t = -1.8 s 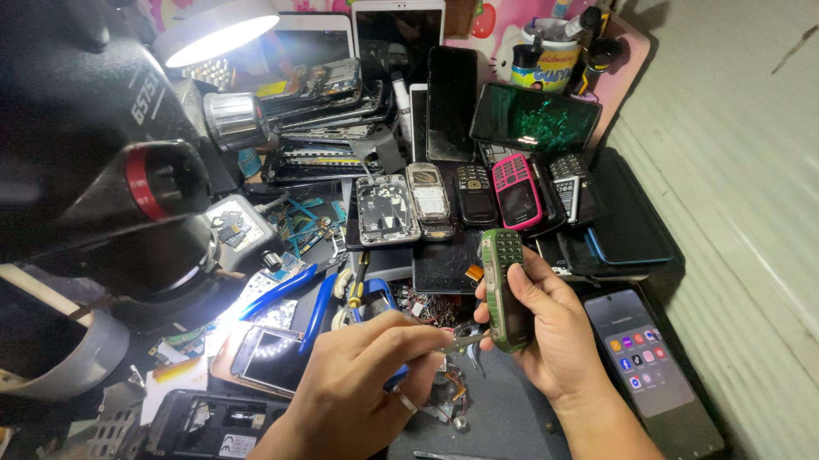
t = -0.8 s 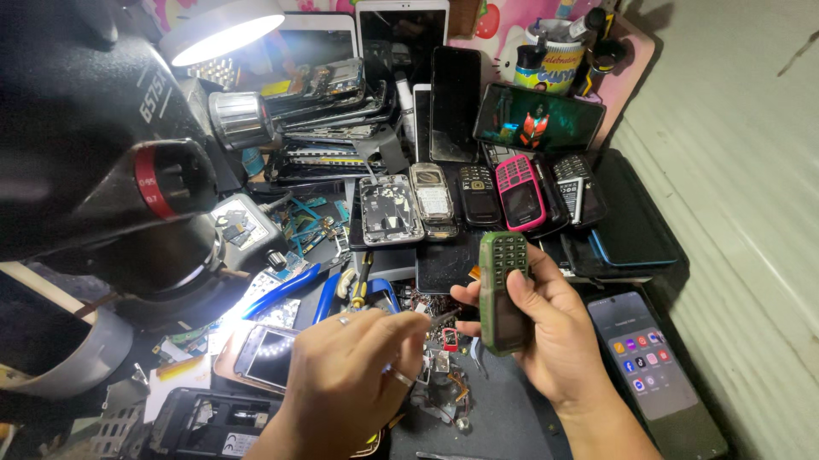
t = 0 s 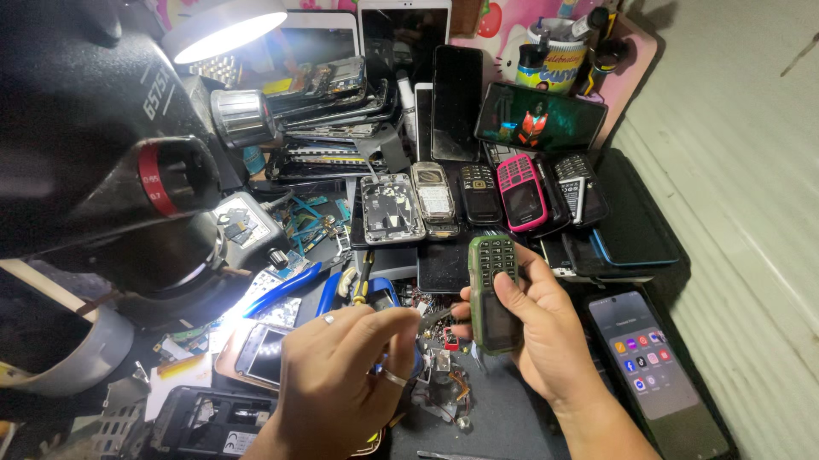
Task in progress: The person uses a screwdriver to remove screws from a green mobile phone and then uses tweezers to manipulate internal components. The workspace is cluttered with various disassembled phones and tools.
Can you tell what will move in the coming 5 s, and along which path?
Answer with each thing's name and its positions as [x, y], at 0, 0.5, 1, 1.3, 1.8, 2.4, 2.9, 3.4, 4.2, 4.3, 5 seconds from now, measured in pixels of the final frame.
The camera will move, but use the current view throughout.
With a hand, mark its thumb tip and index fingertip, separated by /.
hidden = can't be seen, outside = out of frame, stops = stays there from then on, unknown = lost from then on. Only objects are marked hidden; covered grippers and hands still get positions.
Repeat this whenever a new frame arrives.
green keypad mobile phone: [495, 294] [505, 298] [501, 296] [471, 292] [474, 302] [468, 295] [473, 286] [474, 289] [490, 289] [490, 288] [466, 299]
silver screwdriver with red cap: hidden [408, 282] [422, 286] [432, 331] [447, 350] [431, 337] [407, 322] [418, 329] [434, 335] [435, 338] [410, 325]
left hand: [414, 328]/[410, 315] [388, 302]/[384, 272] [413, 316]/[414, 313] [457, 348]/[435, 331] [468, 369]/[449, 364] [467, 361]/[450, 348] [438, 333]/[446, 322] [444, 343]/[448, 330] [459, 361]/[466, 325] [463, 357]/[469, 326] [440, 341]/[445, 322]
right hand: [502, 273]/[493, 249] [498, 286]/[497, 246] [515, 280]/[494, 251] [477, 313]/[477, 250] [477, 345]/[470, 267] [477, 343]/[460, 272] [485, 296]/[472, 269] [478, 315]/[474, 262] [521, 263]/[479, 248] [522, 259]/[476, 245] [457, 335]/[466, 269]

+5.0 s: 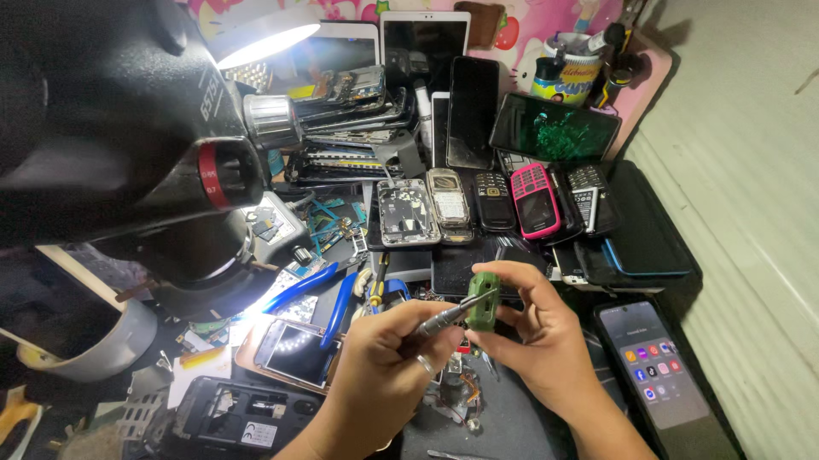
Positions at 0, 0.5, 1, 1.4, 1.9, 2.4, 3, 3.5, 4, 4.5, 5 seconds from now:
green keypad mobile phone: [482, 303] [473, 298] [481, 314] [502, 303] [512, 307] [516, 304] [704, 301] [727, 306] [709, 304] [672, 295] [661, 287]
silver screwdriver with red cap: [429, 326] [428, 325] [430, 322] [439, 332] [441, 332] [440, 338] [485, 330] [513, 369] [436, 281] [413, 332] [390, 383]
left hand: [458, 343]/[463, 324] [457, 340]/[464, 315] [472, 356]/[462, 330] [473, 371]/[472, 334] [466, 366]/[470, 331] [476, 374]/[472, 331] [464, 353]/[475, 319] [497, 417]/[505, 400] [436, 311]/[412, 314] [346, 313]/[337, 316] [386, 412]/[361, 438]
right hand: [472, 338]/[484, 274] [466, 351]/[474, 275] [475, 333]/[493, 279] [491, 317]/[530, 251] [502, 314]/[538, 261] [529, 316]/[572, 228] [743, 299]/[708, 260] [782, 297]/[755, 257] [758, 287]/[725, 256] [711, 270]/[681, 256] [702, 268]/[667, 259]

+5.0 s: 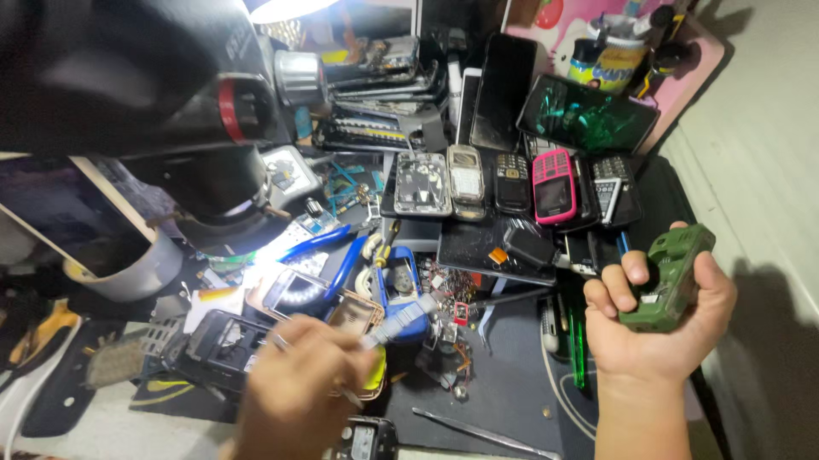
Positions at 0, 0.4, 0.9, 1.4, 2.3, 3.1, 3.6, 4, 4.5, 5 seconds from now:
green keypad mobile phone: [667, 277] [672, 281] [678, 281] [673, 279] [644, 270] [617, 272] [617, 271] [535, 251] [507, 259] [478, 279]
silver screwdriver with red cap: [381, 333] [504, 374] [525, 341] [528, 339] [523, 344] [523, 344] [523, 344] [523, 344] hidden hidden
thin metal pry tool: [485, 434] [485, 434] [485, 434] [485, 434] [485, 434] hidden hidden hidden [393, 275] [375, 273]
left hand: [373, 357]/[346, 374] [498, 396]/[485, 408] [519, 380]/[517, 375] [531, 375]/[526, 369] [401, 289]/[385, 255] [491, 434]/[466, 423] [500, 441]/[475, 431] [429, 310]/[442, 286] [442, 293]/[417, 262] [438, 289]/[412, 263]
right hand: [713, 261]/[678, 250] [719, 262]/[684, 247] [727, 261]/[693, 231] [720, 260]/[686, 230] [696, 250]/[639, 217] [653, 245]/[606, 219] [650, 245]/[615, 218] [544, 232]/[544, 195] [552, 218]/[506, 200] [517, 231]/[464, 229]

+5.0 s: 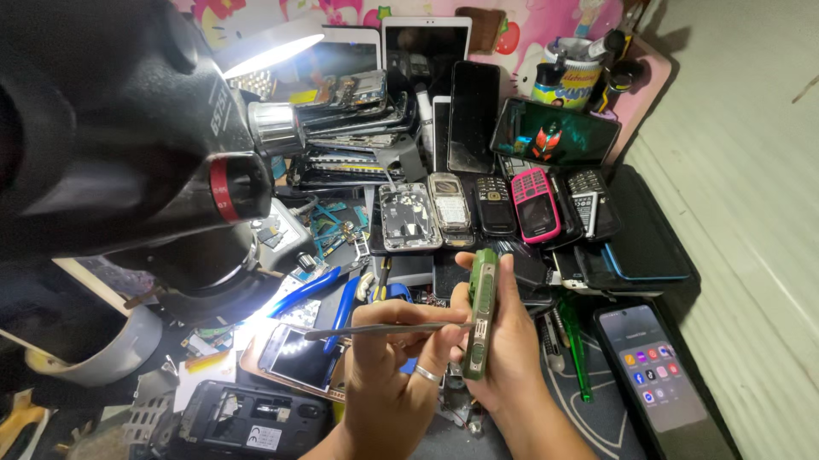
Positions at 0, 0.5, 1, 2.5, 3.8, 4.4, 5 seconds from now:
green keypad mobile phone: [481, 313] [478, 316] [478, 319] [502, 296] [505, 292] [481, 293] [476, 304]
thin metal pry tool: [386, 330] [387, 333] [389, 336] [408, 399] [497, 363] [380, 401] [390, 395]
left hand: [449, 334]/[420, 311] [449, 337]/[419, 317] [447, 342]/[428, 318] [477, 375]/[453, 367] [499, 405]/[465, 410] [457, 353]/[437, 346] [462, 352]/[448, 333]
right hand: [515, 262]/[460, 263] [510, 264]/[454, 264] [510, 265]/[460, 264] [545, 254]/[489, 244] [553, 252]/[493, 225] [521, 256]/[473, 258] [504, 261]/[456, 251]

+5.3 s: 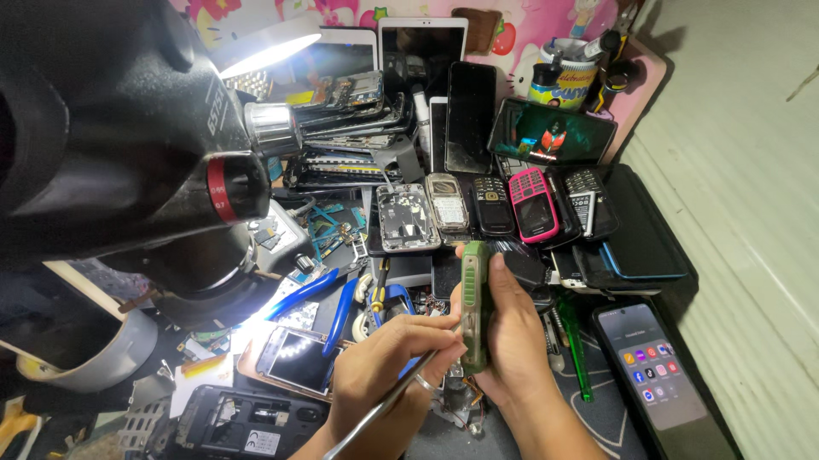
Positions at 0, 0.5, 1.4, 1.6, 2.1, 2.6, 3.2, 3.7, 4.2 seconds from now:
green keypad mobile phone: [475, 307] [469, 306] [470, 297] [464, 299] [462, 314] [458, 316] [467, 311] [475, 291] [498, 277]
thin metal pry tool: [393, 395] [369, 357] [374, 392] [368, 391] [366, 367] [365, 346] [356, 350] [338, 376] [382, 380]
left hand: [460, 352]/[446, 335] [439, 331]/[430, 317] [452, 340]/[432, 334] [445, 335]/[425, 329] [436, 327]/[420, 326] [431, 321]/[423, 317] [431, 325]/[426, 315] [434, 337]/[421, 317] [455, 321]/[466, 292]
right hand: [505, 260]/[459, 254] [503, 263]/[477, 263] [514, 266]/[480, 259] [492, 267]/[473, 266] [484, 271]/[472, 272] [498, 264]/[469, 264] [512, 257]/[466, 253] [524, 255]/[486, 222] [558, 244]/[511, 232]

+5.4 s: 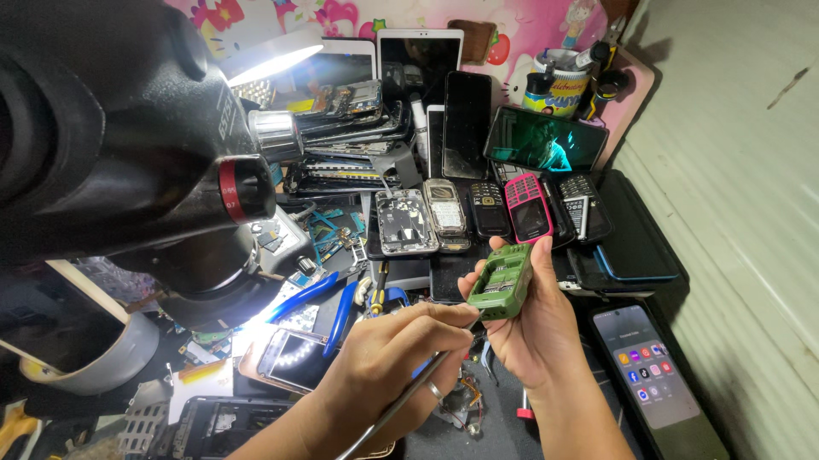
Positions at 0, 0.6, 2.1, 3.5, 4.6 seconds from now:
green keypad mobile phone: [502, 281] [511, 289] [513, 300] [518, 289] [517, 293]
thin metal pry tool: [407, 394] hidden [494, 349] [386, 358] [407, 389]
left hand: [460, 360]/[459, 339] [481, 387]/[479, 366] [492, 394]/[472, 396] [467, 346]/[452, 333] [489, 373]/[477, 354]
right hand: [554, 241]/[500, 242] [541, 252]/[505, 240] [549, 265]/[513, 248] [560, 253]/[512, 233] [566, 251]/[511, 238]

